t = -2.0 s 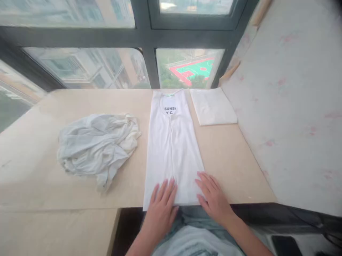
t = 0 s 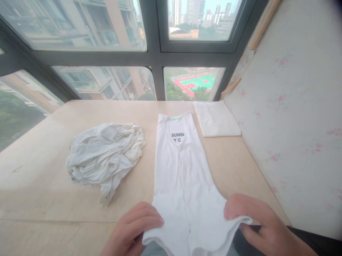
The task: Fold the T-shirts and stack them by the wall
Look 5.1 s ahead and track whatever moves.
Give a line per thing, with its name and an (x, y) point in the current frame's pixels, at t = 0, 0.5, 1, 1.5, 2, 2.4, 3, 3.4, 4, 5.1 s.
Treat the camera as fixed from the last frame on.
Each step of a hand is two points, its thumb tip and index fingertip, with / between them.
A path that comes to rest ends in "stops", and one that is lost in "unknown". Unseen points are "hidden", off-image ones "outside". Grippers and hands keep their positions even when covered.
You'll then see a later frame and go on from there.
white T-shirt with black lettering: (184, 178) (177, 138) (178, 138) (178, 134) (184, 126) (208, 107) (217, 113) (216, 114) (217, 114) (217, 117)
right hand: (238, 217)/(230, 220) (188, 108)/(190, 107) (190, 116)/(191, 113) (199, 143)/(198, 145) (213, 120)/(212, 125) (243, 75)/(245, 74) (235, 124)/(237, 125) (238, 128)/(238, 131) (218, 137)/(214, 132) (211, 139)/(207, 137)

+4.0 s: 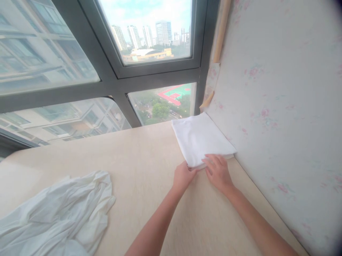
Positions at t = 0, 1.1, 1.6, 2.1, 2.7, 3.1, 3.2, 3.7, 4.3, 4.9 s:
white T-shirt with black lettering: (201, 139) (201, 142) (202, 146) stops
white 1977 T-shirt: (61, 215) (61, 215) (61, 215) outside hidden hidden hidden outside hidden (128, 246)
left hand: (196, 171)/(193, 170) (194, 173)/(194, 173) (113, 212)/(107, 198) outside outside (53, 211)/(66, 208) (114, 226)/(116, 227) outside outside (188, 252)/(196, 239)
right hand: (209, 167)/(203, 161) (202, 171)/(196, 168) (203, 175)/(197, 170) stops

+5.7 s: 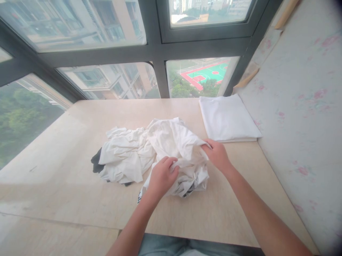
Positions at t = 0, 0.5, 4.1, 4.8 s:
white 1977 T-shirt: (176, 151) (175, 153) hidden (190, 137)
left hand: (176, 167)/(177, 163) (170, 179)/(173, 172) unknown
right hand: (202, 144)/(201, 146) (199, 157)/(197, 153) unknown

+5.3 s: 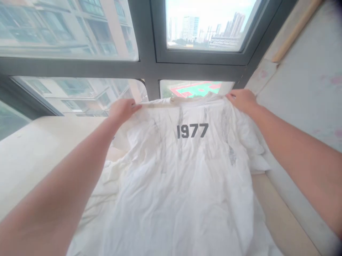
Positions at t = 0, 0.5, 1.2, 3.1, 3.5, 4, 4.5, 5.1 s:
white 1977 T-shirt: (184, 174) (184, 187) (189, 213) (198, 217) (194, 188) (193, 174) (188, 178) (187, 178)
left hand: (140, 108)/(131, 110) (121, 169)/(122, 163) outside/(97, 255) outside (127, 146)/(121, 145) (125, 126)/(123, 125) (130, 142)/(128, 143) (128, 148)/(122, 143)

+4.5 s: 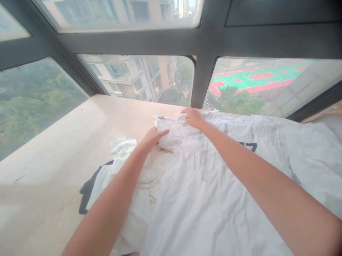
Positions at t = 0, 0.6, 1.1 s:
white 1977 T-shirt: (230, 188) (230, 189) (241, 192)
left hand: (169, 131)/(165, 130) (165, 137)/(158, 130) (167, 140)/(171, 131)
right hand: (187, 118)/(182, 115) (174, 112)/(174, 112) (159, 128)/(163, 126)

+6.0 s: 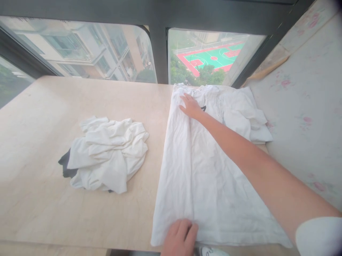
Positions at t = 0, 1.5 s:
left hand: (186, 238)/(196, 229) (175, 192)/(176, 172)
right hand: (180, 106)/(180, 98) (162, 132)/(165, 121)

